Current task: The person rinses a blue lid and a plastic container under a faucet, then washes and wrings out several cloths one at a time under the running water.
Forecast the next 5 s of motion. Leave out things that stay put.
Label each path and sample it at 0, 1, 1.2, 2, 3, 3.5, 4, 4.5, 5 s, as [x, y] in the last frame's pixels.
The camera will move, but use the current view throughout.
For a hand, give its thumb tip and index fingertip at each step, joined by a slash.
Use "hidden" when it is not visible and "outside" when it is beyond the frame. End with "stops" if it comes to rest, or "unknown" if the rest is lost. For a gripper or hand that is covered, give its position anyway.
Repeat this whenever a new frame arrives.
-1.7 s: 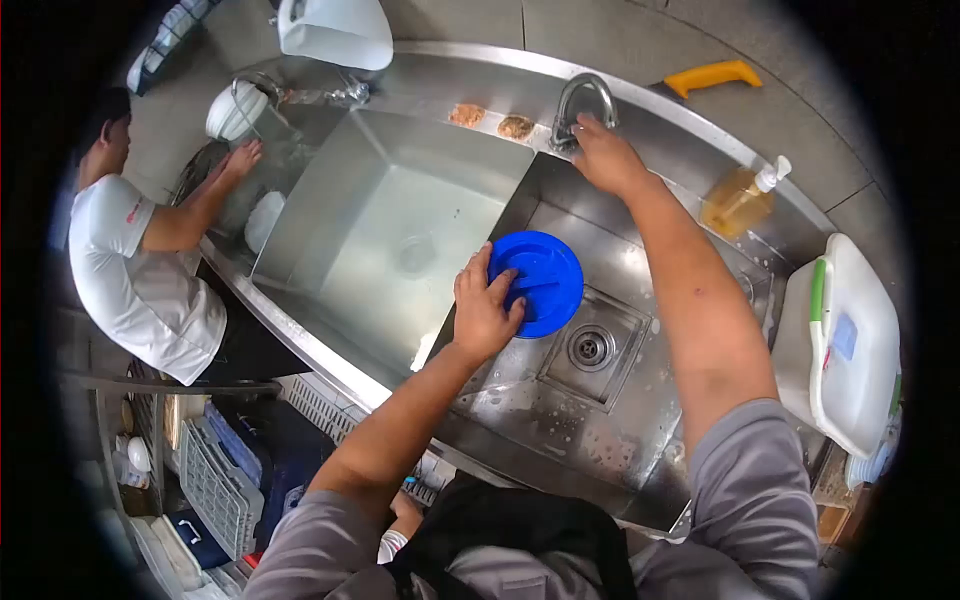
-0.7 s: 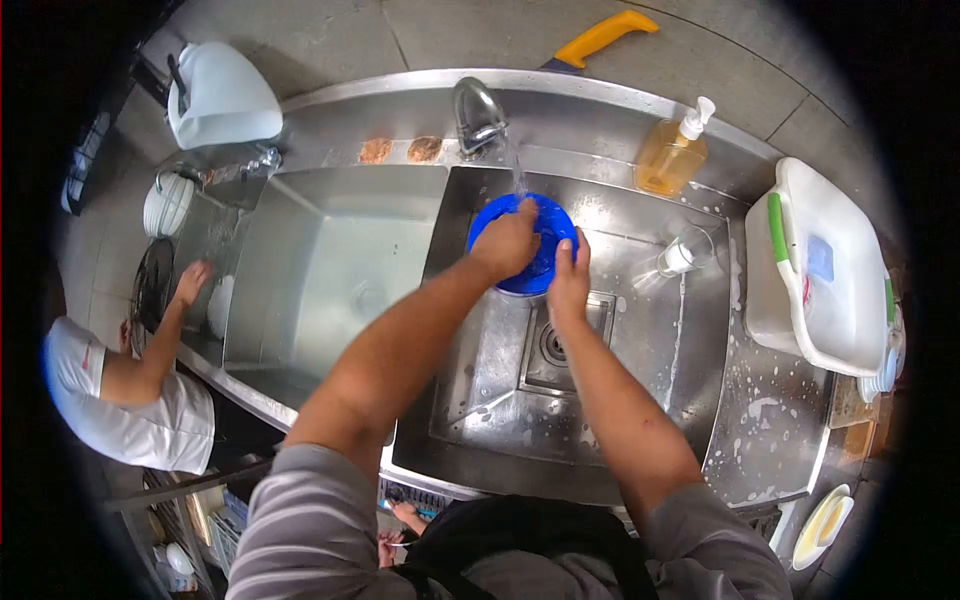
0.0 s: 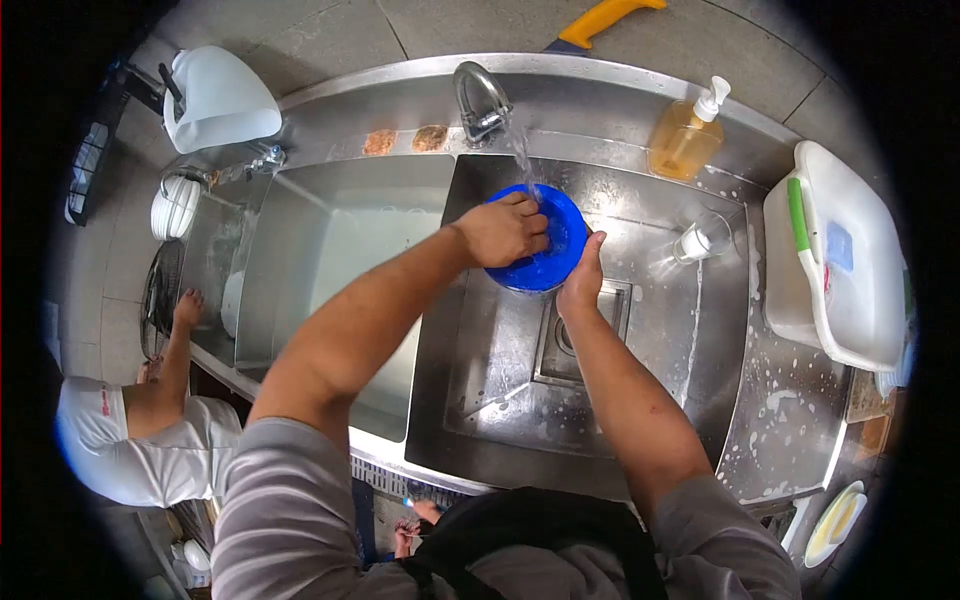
blue plastic lid: [535, 237] [523, 234] [513, 242] [502, 307] [511, 230] [502, 176] [515, 177] [782, 416] [782, 401]
translucent plastic container: [537, 292] hidden hidden [557, 315] [545, 286] [536, 268] stops
left hand: [529, 254]/[536, 242] [551, 231]/[535, 226] [542, 230]/[527, 229] [501, 284]/[506, 285] [504, 199]/[499, 221] [483, 149]/[518, 139] [485, 173]/[518, 169] [514, 122]/[531, 133] [544, 238]/[518, 197]
right hand: [605, 233]/[573, 216] [573, 245]/[577, 231] [584, 258]/[578, 239] [588, 302]/[569, 298] [583, 292]/[569, 283] [533, 134]/[528, 133] [544, 229]/[580, 196] [796, 442]/[800, 432] [760, 383]/[768, 365]

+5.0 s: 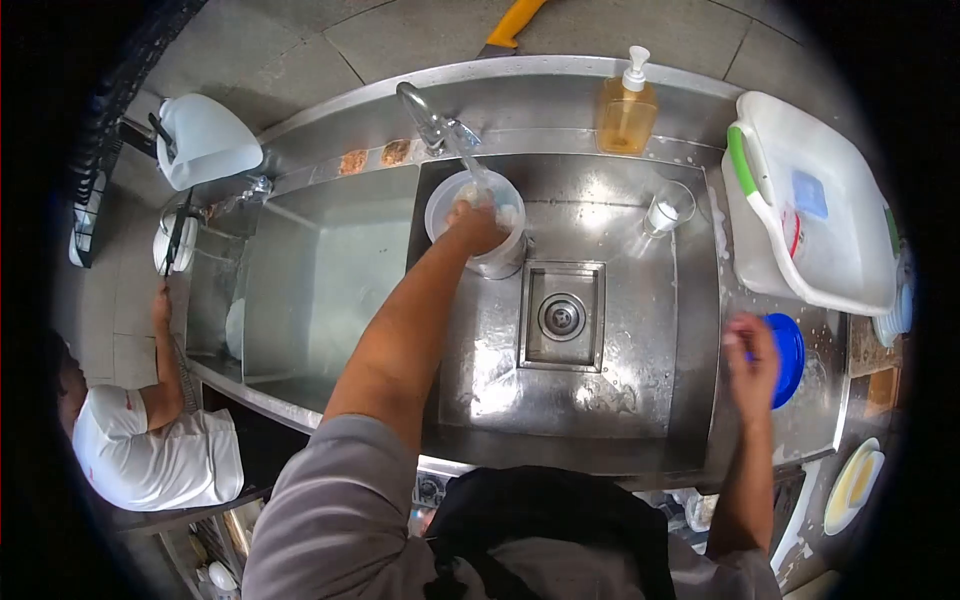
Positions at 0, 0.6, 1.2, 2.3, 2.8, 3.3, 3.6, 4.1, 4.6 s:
translucent plastic container: [478, 223] [470, 252] [495, 260] [497, 292] [493, 298] [610, 303] [656, 305] stops
stack of folded whitish cloths: hidden hidden [485, 257] [480, 279] [452, 282] [479, 206] [505, 221] [479, 237] [485, 213]
left hand: [505, 228]/[478, 194] [506, 269]/[490, 236] [499, 246]/[487, 235] [501, 292]/[498, 260] [448, 274]/[441, 245] [477, 194]/[467, 170] [512, 233]/[507, 210] [473, 201]/[481, 207] [473, 213]/[477, 197]
right hand: [732, 337]/[738, 318] [505, 267]/[519, 254] [540, 245]/[545, 238] [524, 284]/[538, 278] [518, 295]/[530, 286] [651, 320]/[654, 302] [698, 326]/[710, 299] [485, 213]/[505, 213] [482, 204]/[500, 191]

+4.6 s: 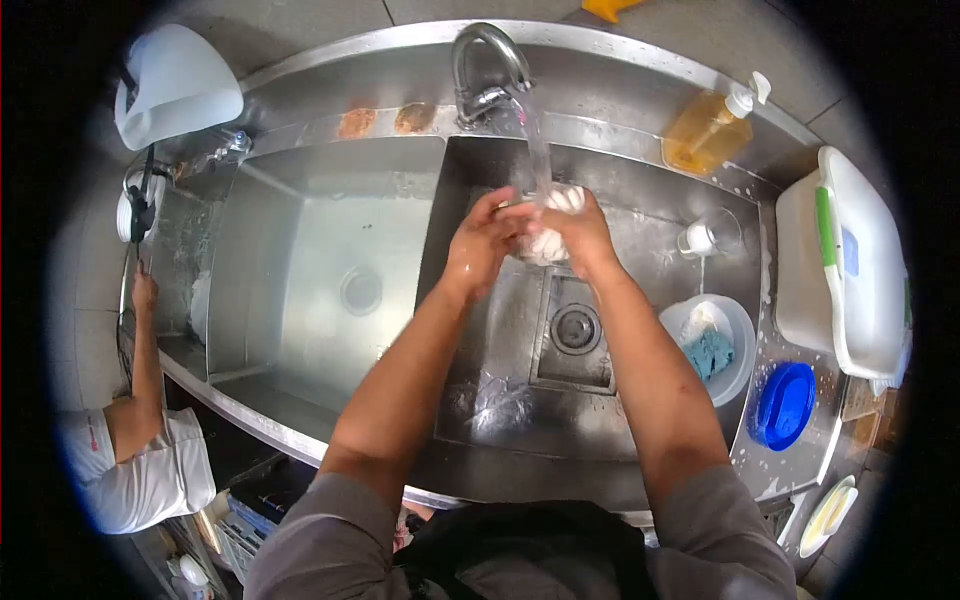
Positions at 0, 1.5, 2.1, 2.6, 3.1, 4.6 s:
stack of folded whitish cloths: [550, 225] [481, 362] [491, 357] [502, 352] stops
white cloth with pink marks: hidden hidden [538, 277] [537, 228] [511, 236] [532, 196]
left hand: [523, 216]/[525, 194] [473, 369]/[442, 352] [504, 249]/[528, 250] [520, 178]/[538, 186] [534, 193]/[548, 194] [522, 193]/[532, 191]
right hand: [535, 205]/[550, 189] [501, 350]/[510, 337] [529, 241]/[530, 232] [536, 197]/[548, 204] [508, 201]/[527, 214] [534, 190]/[543, 187]

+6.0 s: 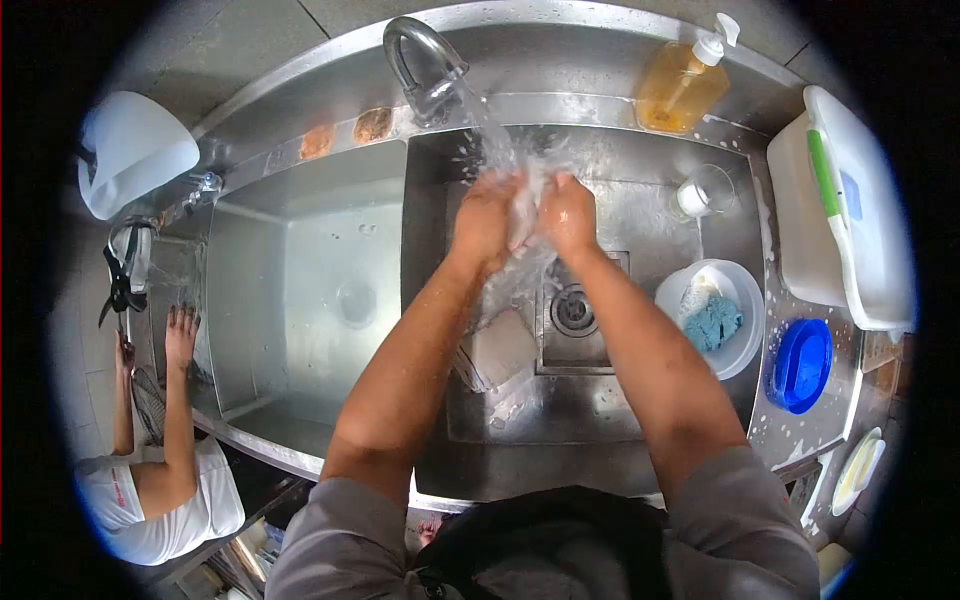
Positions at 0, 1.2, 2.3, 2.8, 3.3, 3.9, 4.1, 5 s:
white cloth with pink marks: [526, 202] [514, 199] [521, 213] [523, 201] [502, 200] [500, 192] [531, 159] [520, 190]
left hand: [517, 178]/[524, 179] [495, 191]/[490, 173] [488, 195]/[497, 185] [488, 184]/[491, 174] [490, 159]/[501, 164] [490, 168]/[509, 164] [502, 156]/[509, 134] [497, 192]/[504, 158]
right hand: [521, 188]/[533, 187] [512, 197]/[515, 189] [544, 200]/[549, 185] [525, 201]/[509, 166] [493, 178]/[503, 184] [492, 166]/[509, 142] [512, 164]/[514, 159] [526, 182]/[514, 167]

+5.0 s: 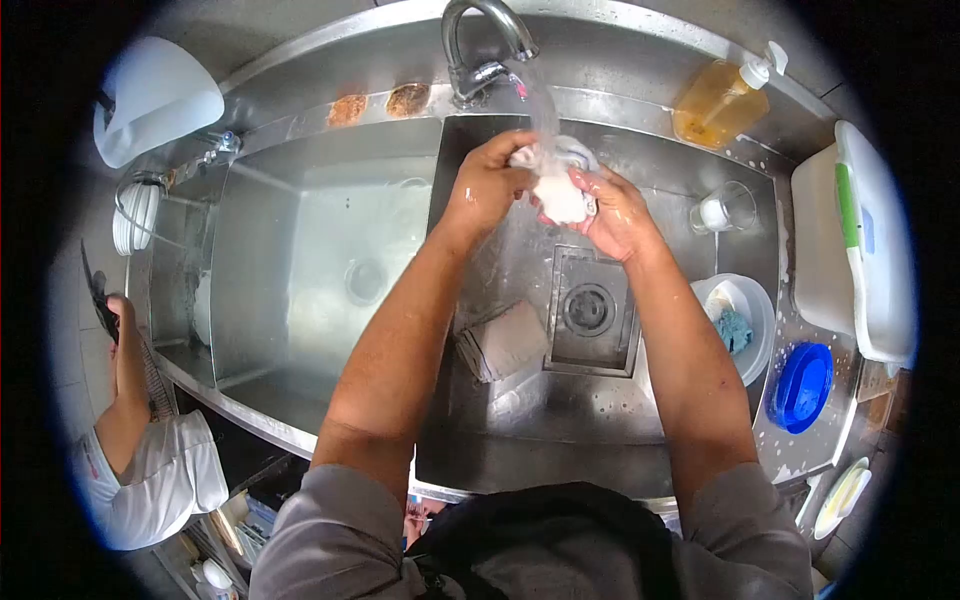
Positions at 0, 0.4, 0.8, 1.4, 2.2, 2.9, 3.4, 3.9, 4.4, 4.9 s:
white cloth with pink marks: [558, 183] [557, 177] [555, 217] [525, 187] [543, 201] [514, 189] [515, 130] [671, 220] [773, 310] [823, 370]
left hand: [535, 181]/[545, 149] [549, 167]/[556, 157] [532, 179]/[553, 180] [493, 187]/[507, 187] [498, 170]/[535, 165] [519, 180]/[527, 172] [507, 142]/[514, 129] [559, 184]/[561, 186] [596, 422]/[591, 423] [507, 327]/[496, 306]
right hand: [568, 176]/[554, 159] [560, 174]/[556, 169] [538, 167]/[553, 168] [521, 179]/[519, 148] [517, 174]/[538, 161] [536, 201]/[548, 181] [537, 142]/[536, 130] [529, 187]/[530, 183] [546, 458]/[551, 452] [823, 377]/[835, 374]

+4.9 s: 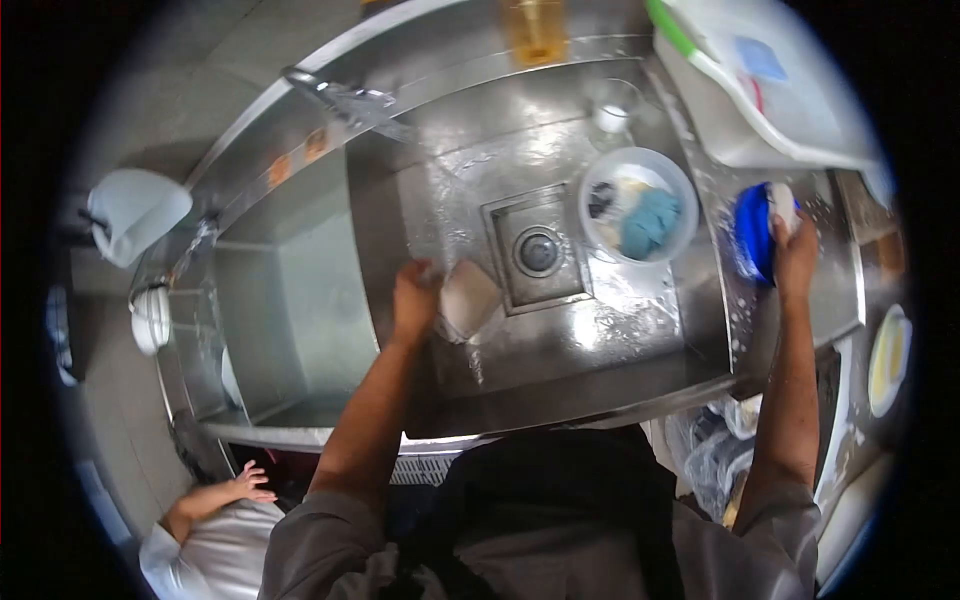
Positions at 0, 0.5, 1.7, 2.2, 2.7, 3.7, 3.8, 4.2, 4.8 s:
stack of folded whitish cloths: [468, 298] [469, 250] [400, 214] stops
white cloth with dark stripes: hidden hidden [412, 158] [429, 146] [418, 153] [416, 174] [419, 175] [410, 149] [415, 141]
left hand: [443, 280]/[430, 267] [455, 267]/[433, 243] [405, 144]/[420, 138] [433, 147]/[428, 144] [425, 156]/[419, 157] [403, 166]/[416, 172] [396, 168]/[411, 169] [371, 148]/[411, 143] [415, 126]/[401, 125]
right hand: [784, 217]/[800, 210] [487, 254]/[499, 227] [386, 166]/[406, 148] [457, 130]/[437, 153] [405, 137]/[422, 152] [419, 164]/[425, 162] [426, 170]/[433, 166] [409, 149]/[420, 139] [417, 117]/[412, 122]

